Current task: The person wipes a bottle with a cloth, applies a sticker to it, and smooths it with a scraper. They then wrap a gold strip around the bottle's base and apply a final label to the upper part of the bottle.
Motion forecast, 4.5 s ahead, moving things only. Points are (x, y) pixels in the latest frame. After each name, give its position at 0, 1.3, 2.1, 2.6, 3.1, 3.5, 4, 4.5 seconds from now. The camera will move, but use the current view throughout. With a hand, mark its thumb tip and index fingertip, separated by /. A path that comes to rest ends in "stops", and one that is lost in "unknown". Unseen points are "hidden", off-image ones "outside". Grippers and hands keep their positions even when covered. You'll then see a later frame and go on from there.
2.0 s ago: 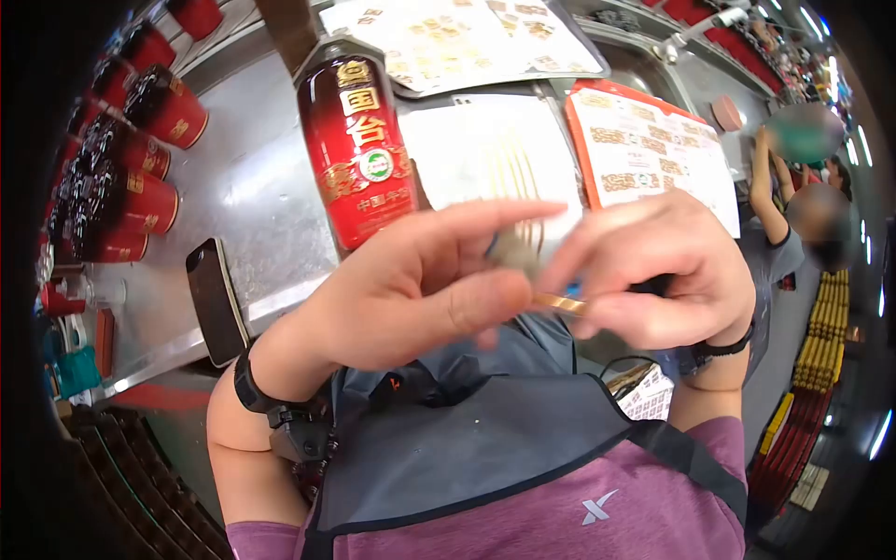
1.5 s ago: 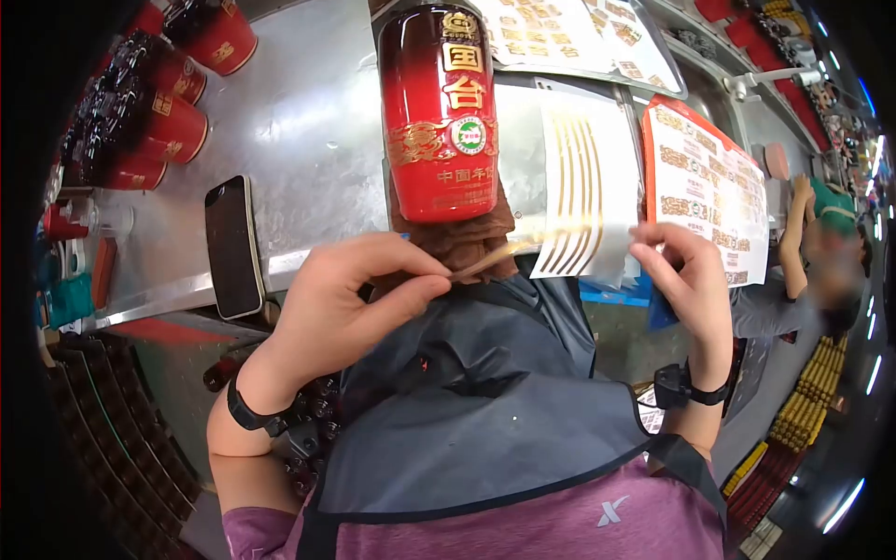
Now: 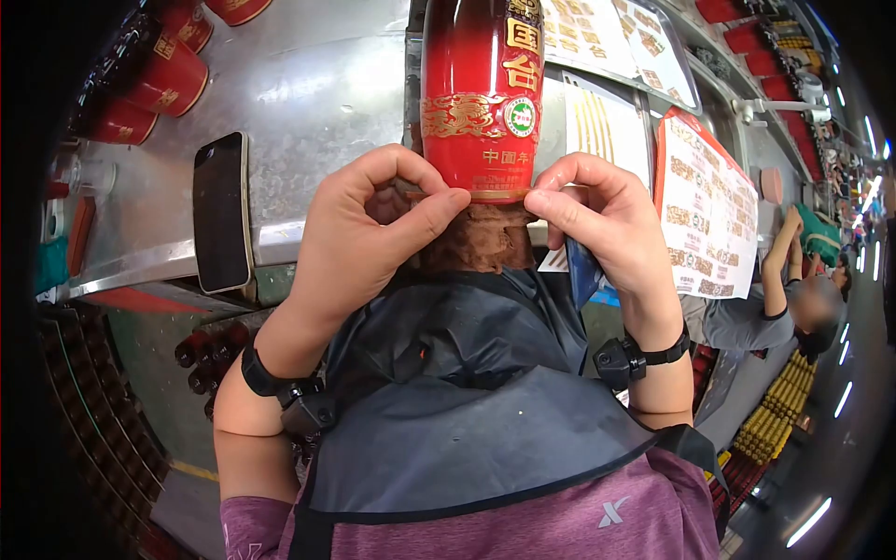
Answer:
thin gold decal strip: (498, 196) (484, 195) (498, 191) (492, 194) (503, 193) (480, 188) (499, 189) (511, 195)
dark blue scraper card: (584, 272) (576, 264) (569, 248) stops
left hand: (457, 196)/(443, 197) (433, 193)/(416, 199) (448, 199)/(408, 96) (434, 185)/(401, 91) (443, 187)/(408, 96) (456, 191)/(404, 91) (392, 212)/(415, 159) (441, 256)/(467, 234)

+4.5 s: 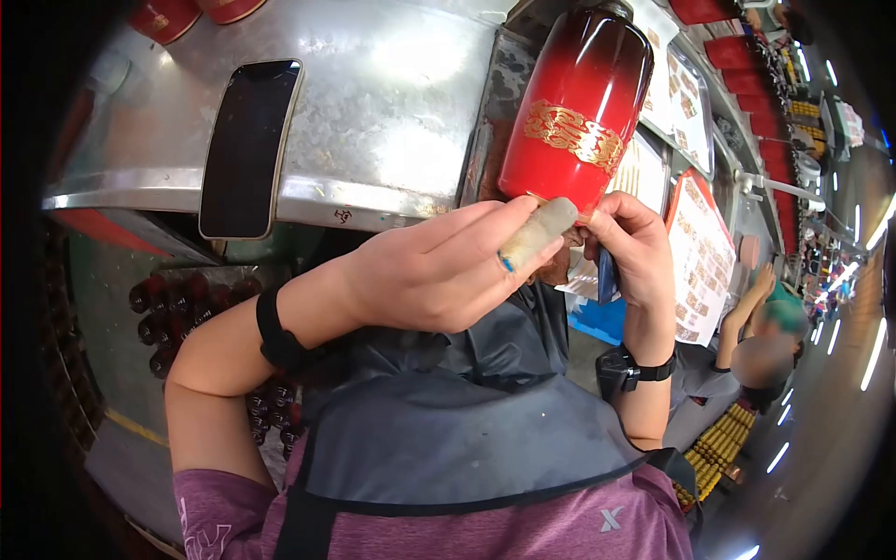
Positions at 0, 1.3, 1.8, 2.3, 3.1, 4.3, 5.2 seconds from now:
thin gold decal strip: (580, 218) (562, 211) (544, 209) (560, 212) stops
dark blue scraper card: (606, 273) (610, 280) (606, 279) (621, 296) (628, 298) (623, 292) (610, 286)
left hand: (508, 259)/(543, 245) (520, 253)/(571, 250) (487, 247)/(532, 220) (535, 204)/(599, 131) (542, 207)/(549, 102) (541, 211)/(544, 103) (512, 249)/(554, 238)
right hand: (588, 213)/(586, 220) (584, 214)/(582, 221) (581, 216)/(583, 224) (595, 230)/(598, 237) (605, 231)/(606, 238) (597, 225)/(597, 230) (581, 221)/(588, 228)

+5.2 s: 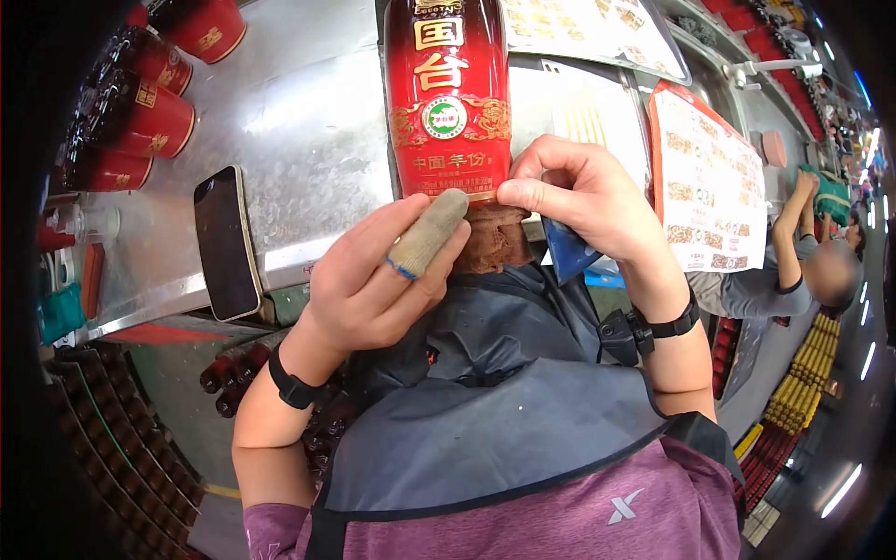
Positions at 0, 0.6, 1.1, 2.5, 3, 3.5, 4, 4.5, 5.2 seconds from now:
dark blue scraper card: (568, 249) (584, 262) (587, 255) (573, 245) (589, 259) (584, 253) (573, 247) (571, 247) (588, 256)
left hand: (433, 252)/(463, 228) (453, 196)/(456, 111) (464, 232)/(437, 154) (438, 250)/(468, 222) (458, 196)/(472, 114) (455, 201)/(437, 111) (437, 245)/(465, 222) (453, 249)/(478, 226) (455, 202)/(430, 117)
right hand: (506, 195)/(521, 197) (516, 201)/(534, 206) (531, 201)/(553, 209) (504, 190)/(520, 200) (524, 205)/(534, 210) (520, 192)/(530, 198) (508, 191)/(514, 196) (505, 190)/(514, 192) (520, 193)/(531, 201)

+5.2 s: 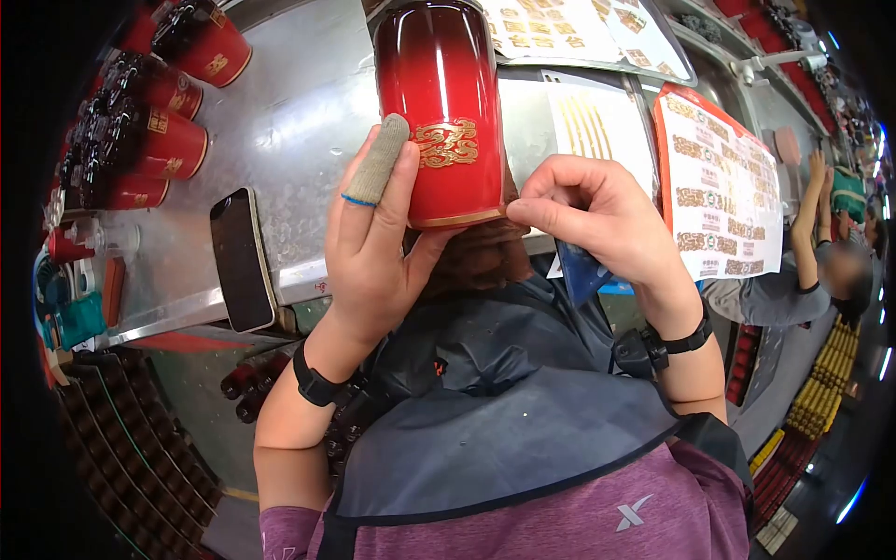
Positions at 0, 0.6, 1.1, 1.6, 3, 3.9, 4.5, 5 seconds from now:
dark blue scraper card: (582, 272) (571, 265) (595, 277) (582, 268) (577, 264) (574, 266) (580, 224) (541, 223)
left hand: (452, 221)/(418, 143) (468, 258)/(488, 241) (452, 219)/(412, 129) (453, 219)/(396, 133) (453, 217)/(411, 136) (446, 216)/(398, 139) (426, 229)/(385, 160) (476, 269)/(483, 220)
right hand: (513, 211)/(525, 219) (505, 209)/(512, 211) (531, 217)/(534, 218) (518, 209)/(522, 210) (510, 206)/(518, 213) (510, 209)/(514, 211) (560, 159)/(530, 176) (541, 216)/(532, 172)

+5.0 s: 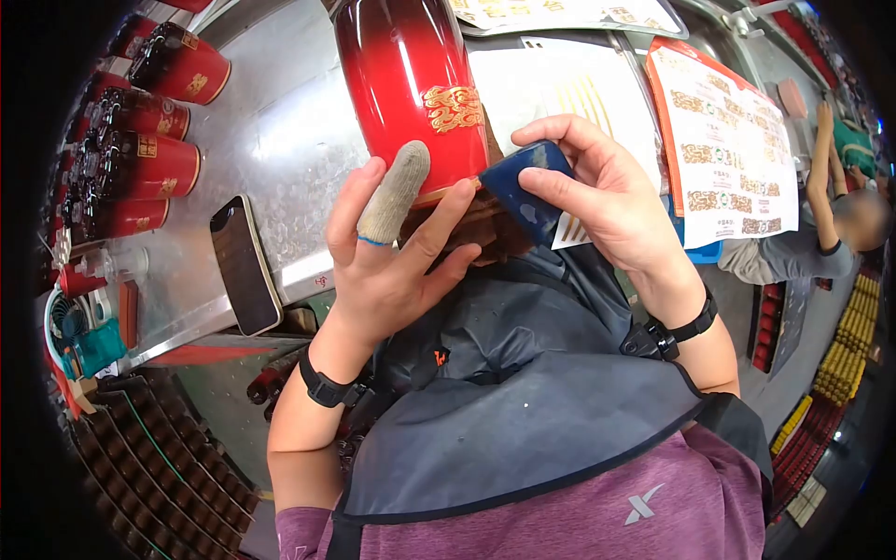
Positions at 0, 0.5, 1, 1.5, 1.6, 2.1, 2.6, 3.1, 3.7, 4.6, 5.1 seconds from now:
thin gold decal strip: (440, 193) (440, 193) (440, 193) (448, 191) (456, 190) (456, 190) (483, 180) (461, 190) (454, 193) (472, 187) (460, 189)
dark blue scraper card: (529, 189) (534, 194) (557, 194) (549, 184) (545, 172) (565, 165) (541, 169) (539, 169) (527, 171) stops
left hand: (469, 246)/(466, 193) (479, 250)/(486, 200) (425, 252)/(409, 205) (453, 252)/(476, 224) (461, 260)/(483, 234) (419, 249)/(428, 216) (444, 241)/(471, 214) (425, 248)/(437, 213) (429, 238)/(446, 198) (445, 228)/(465, 190) (440, 246)/(446, 201)
right hand: (527, 181)/(513, 137) (533, 188)/(517, 148) (544, 135)/(521, 137) (485, 112)/(463, 111) (513, 102)/(490, 98) (505, 88)/(482, 95) (454, 106)/(443, 101) (452, 107)/(447, 100) (442, 109)/(450, 99) stops

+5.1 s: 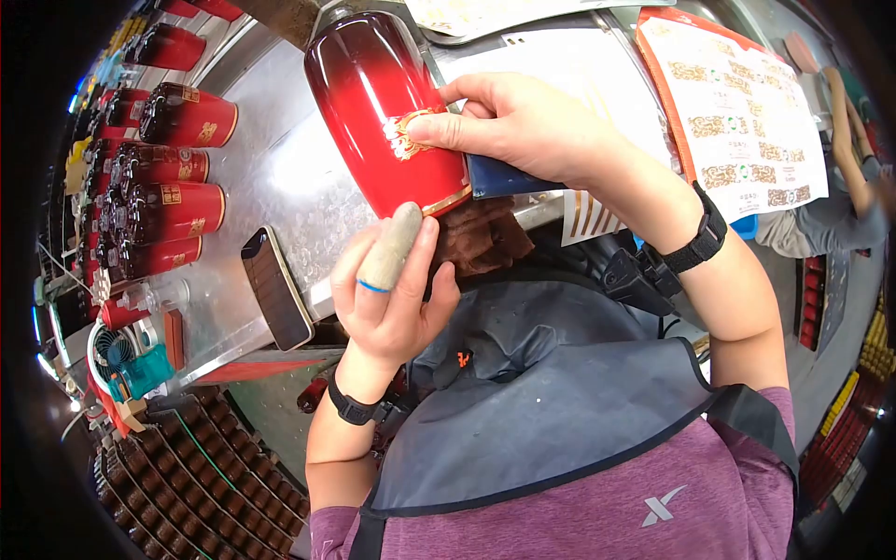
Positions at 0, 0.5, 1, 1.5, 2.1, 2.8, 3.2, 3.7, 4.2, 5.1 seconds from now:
thin gold decal strip: (445, 203) (460, 196) (445, 202) (425, 213) (419, 215) (437, 206) (444, 203) (445, 201) (444, 202) (457, 196)
dark blue scraper card: (510, 176) (531, 112) (470, 107) (468, 94) (469, 77) (481, 74) (473, 95) (496, 87) (505, 85) (474, 130)
left hand: (438, 258)/(431, 218) (447, 252)/(449, 216) (411, 254)/(422, 231) (410, 264)/(422, 238) (404, 265)/(413, 236) (407, 264)/(419, 238) (403, 264)/(420, 240) (400, 258)/(417, 240) (394, 263)/(413, 243) (405, 255)/(430, 233)
right hand: (410, 135)/(430, 120) (420, 103)/(456, 98) (345, 116)/(415, 84) (333, 95)/(384, 102) (350, 65)/(390, 86) (344, 91)/(394, 81) (341, 121)/(406, 93) (366, 101)/(406, 90) (385, 102)/(403, 97) (344, 146)/(419, 124)

